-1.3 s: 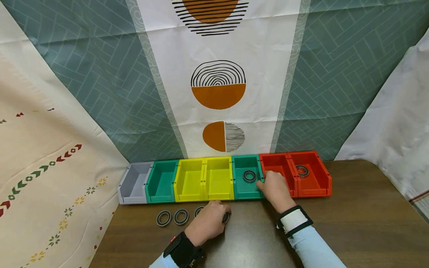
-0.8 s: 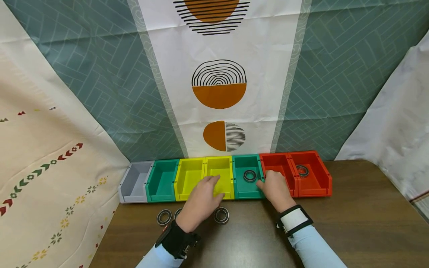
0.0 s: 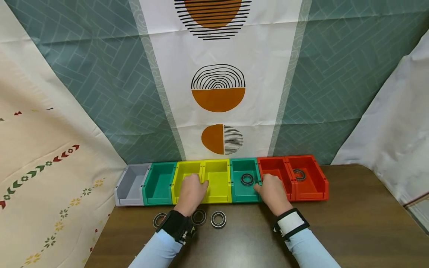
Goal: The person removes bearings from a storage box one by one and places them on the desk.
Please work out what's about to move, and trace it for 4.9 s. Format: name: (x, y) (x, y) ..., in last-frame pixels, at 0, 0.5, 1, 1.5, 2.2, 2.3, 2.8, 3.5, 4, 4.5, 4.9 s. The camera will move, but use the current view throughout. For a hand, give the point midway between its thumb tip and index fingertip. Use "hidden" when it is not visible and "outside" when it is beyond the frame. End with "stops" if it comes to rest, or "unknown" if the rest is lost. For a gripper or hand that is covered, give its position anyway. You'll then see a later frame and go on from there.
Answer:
right hand: (257, 187) (257, 187) (242, 173) (235, 179) (237, 181) (237, 183) (236, 186) (237, 184) (236, 179) (234, 175) (232, 181)

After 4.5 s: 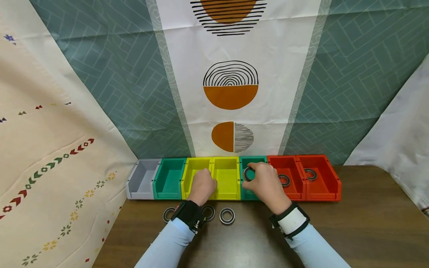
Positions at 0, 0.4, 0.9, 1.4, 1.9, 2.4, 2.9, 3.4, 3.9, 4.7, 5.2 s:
black and silver ball bearing: (250, 173) (248, 179) (249, 195) (248, 205) (247, 210) (246, 213) stops
right hand: (244, 173) (242, 179) (242, 197) (242, 208) (242, 215) (241, 219) (241, 221) (240, 211) (259, 167) (275, 170) (277, 175)

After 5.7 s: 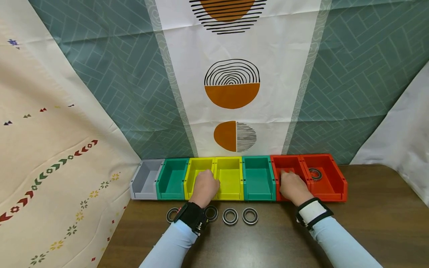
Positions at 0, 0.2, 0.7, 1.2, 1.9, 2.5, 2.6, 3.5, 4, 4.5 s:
black and silver ball bearing: hidden (287, 180) hidden hidden (286, 182) (287, 178) (288, 177) (286, 167) (285, 174) (283, 191)
right hand: (280, 181) (281, 184) (280, 184) (280, 184) (280, 185) (282, 182) (283, 181) (280, 166) (278, 174) (275, 190)

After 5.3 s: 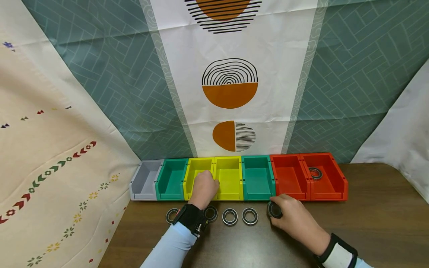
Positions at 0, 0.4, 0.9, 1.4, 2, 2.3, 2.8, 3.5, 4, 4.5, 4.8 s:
right hand: (269, 210) (267, 215) (265, 217) (265, 216) (267, 204) (276, 185) (300, 166) (313, 169) (310, 175) stops

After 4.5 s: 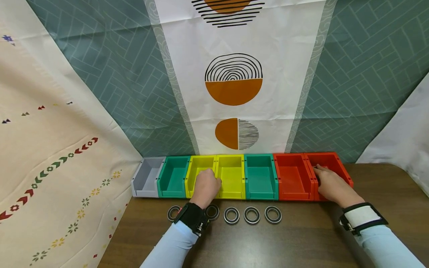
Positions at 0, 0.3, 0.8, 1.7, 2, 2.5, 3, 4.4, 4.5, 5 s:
black and silver ball bearing: hidden hidden hidden (321, 180) (321, 175) (324, 170) (317, 169) (299, 199) (297, 201) (294, 211)
right hand: (314, 177) (313, 177) (314, 179) (322, 185) (321, 179) (321, 171) (311, 168) (293, 199) (291, 202) (289, 212)

